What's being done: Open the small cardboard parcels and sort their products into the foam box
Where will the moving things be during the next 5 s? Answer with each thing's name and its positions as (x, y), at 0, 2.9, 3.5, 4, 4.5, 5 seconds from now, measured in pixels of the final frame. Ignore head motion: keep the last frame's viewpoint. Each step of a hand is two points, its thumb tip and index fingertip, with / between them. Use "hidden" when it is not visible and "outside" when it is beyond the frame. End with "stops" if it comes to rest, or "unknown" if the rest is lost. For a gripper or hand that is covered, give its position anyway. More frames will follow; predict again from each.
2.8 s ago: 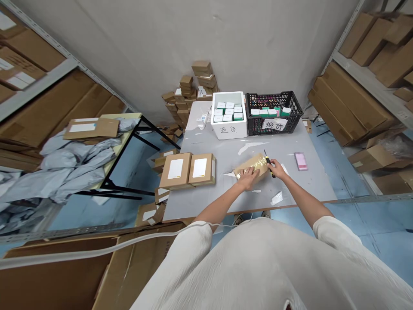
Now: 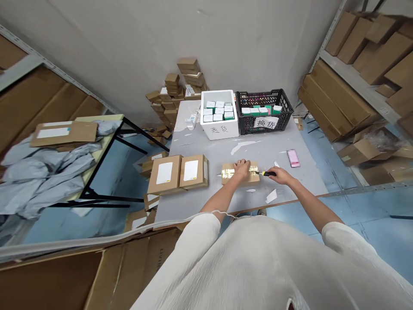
small taped cardboard parcel: (240, 173) (250, 172) (250, 170) (248, 164) (240, 165) (238, 166)
black and yellow utility knife: (268, 174) (268, 166) (271, 164) (263, 160) (241, 161) (239, 159)
left hand: (249, 172)/(250, 166) (239, 183)/(232, 169) (236, 173)/(233, 165) (235, 177)/(241, 169) (233, 183)/(238, 169) (232, 183)/(237, 170)
right hand: (270, 176)/(267, 173) (266, 169)/(268, 170) (268, 162)/(271, 163) (265, 161)/(264, 161) (243, 162)/(243, 162) (241, 162)/(241, 161)

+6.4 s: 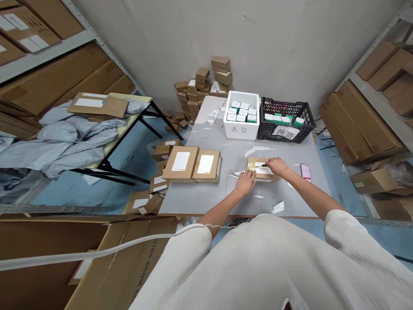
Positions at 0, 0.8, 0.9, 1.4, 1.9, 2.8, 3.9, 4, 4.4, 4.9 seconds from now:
black and yellow utility knife: (267, 164) (290, 168) (292, 167) (297, 170) (297, 168) (299, 176) (300, 173) (299, 173) (294, 175) (292, 174)
left hand: (254, 181)/(257, 172) (257, 175)/(258, 169) (257, 175)/(257, 169) (272, 177)/(273, 169) (271, 177)/(274, 169) (271, 180)/(276, 171) (273, 177)/(276, 167) (275, 172)/(276, 164) (273, 168)/(276, 162) (274, 165)/(276, 160)
right hand: (270, 166)/(268, 167) (296, 168)/(292, 169) (299, 168)/(294, 169) (300, 172)/(296, 170) (300, 170)/(296, 170) (298, 176)/(299, 179) (300, 174)/(299, 176) (299, 174)/(298, 175) (296, 178)/(291, 174) (294, 177)/(290, 172)

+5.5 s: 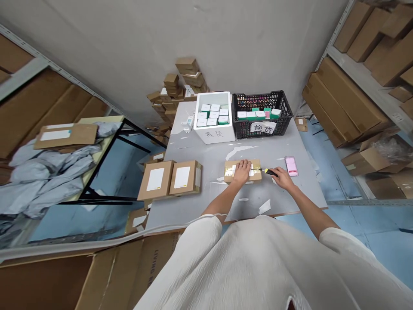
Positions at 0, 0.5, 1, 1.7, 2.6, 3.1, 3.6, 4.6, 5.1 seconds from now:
small taped cardboard parcel: (243, 171) (243, 171) (243, 172) (247, 174) (244, 172) (238, 173) (236, 176) stops
black and yellow utility knife: (270, 172) (271, 168) (264, 163) (261, 169) (260, 165) (260, 170) (264, 171) (262, 172) (260, 177)
left hand: (247, 171)/(250, 162) (247, 173)/(251, 163) (246, 178)/(243, 168) (233, 176)/(228, 166) (254, 187)/(250, 166) (242, 183)/(248, 168) (242, 186)/(248, 174) (246, 188)/(248, 177) (246, 189)/(249, 177)
right hand: (272, 175)/(268, 170) (274, 170)/(271, 166) (265, 166)/(264, 162) (262, 173)/(262, 170) (258, 164)/(259, 163) (256, 169)/(259, 170) (265, 172)/(265, 174) (262, 173)/(264, 173) (261, 180)/(265, 181)

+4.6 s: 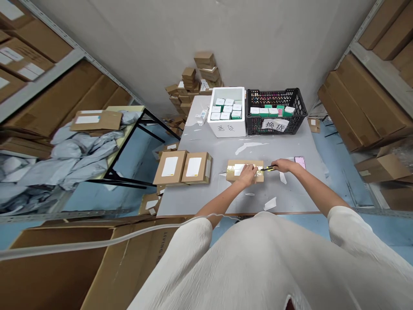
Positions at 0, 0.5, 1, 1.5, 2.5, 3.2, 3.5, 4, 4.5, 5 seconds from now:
black and yellow utility knife: (271, 168) (270, 173) (275, 175) (272, 175) (279, 170) (277, 177) (280, 178) (280, 177) (276, 191) (276, 191)
left hand: (254, 182)/(257, 172) (254, 183)/(257, 172) (256, 175)/(257, 165) (253, 172)/(255, 163) (254, 170)/(254, 160) (238, 179)/(234, 168) (238, 179)/(236, 168) (239, 179)/(236, 168) (234, 178)/(234, 168) (232, 178)/(225, 163)
right hand: (271, 170)/(273, 170) (270, 176)/(274, 177) (273, 174)/(275, 176) (273, 178)/(269, 174) (280, 174)/(280, 168) (276, 182)/(278, 179) (278, 183)/(282, 181) (278, 179)/(279, 178) (259, 175)/(260, 166) (257, 169)/(259, 161)

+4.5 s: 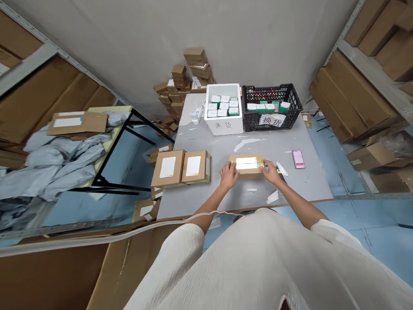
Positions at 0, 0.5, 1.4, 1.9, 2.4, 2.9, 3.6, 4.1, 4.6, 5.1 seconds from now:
green and white product box: hidden hidden (247, 166) (247, 166) (247, 166) (247, 166) (247, 166) (240, 166) (246, 165) (245, 158)
left hand: (237, 172)/(236, 163) (235, 173)/(227, 159) (232, 170)/(234, 168) (236, 182)/(242, 173) (231, 182)/(227, 168) (233, 181)/(232, 163) (233, 180)/(232, 155) (232, 179)/(230, 155) (233, 179)/(230, 156) (232, 180)/(232, 165)
right hand: (262, 168)/(261, 160) (259, 161)/(260, 154) (259, 155)/(259, 154) (252, 164)/(258, 153) (252, 166)/(258, 154) (262, 161)/(262, 148) (269, 164)/(267, 157) (239, 168)/(237, 165) (240, 170)/(234, 163) (243, 161)/(246, 155)

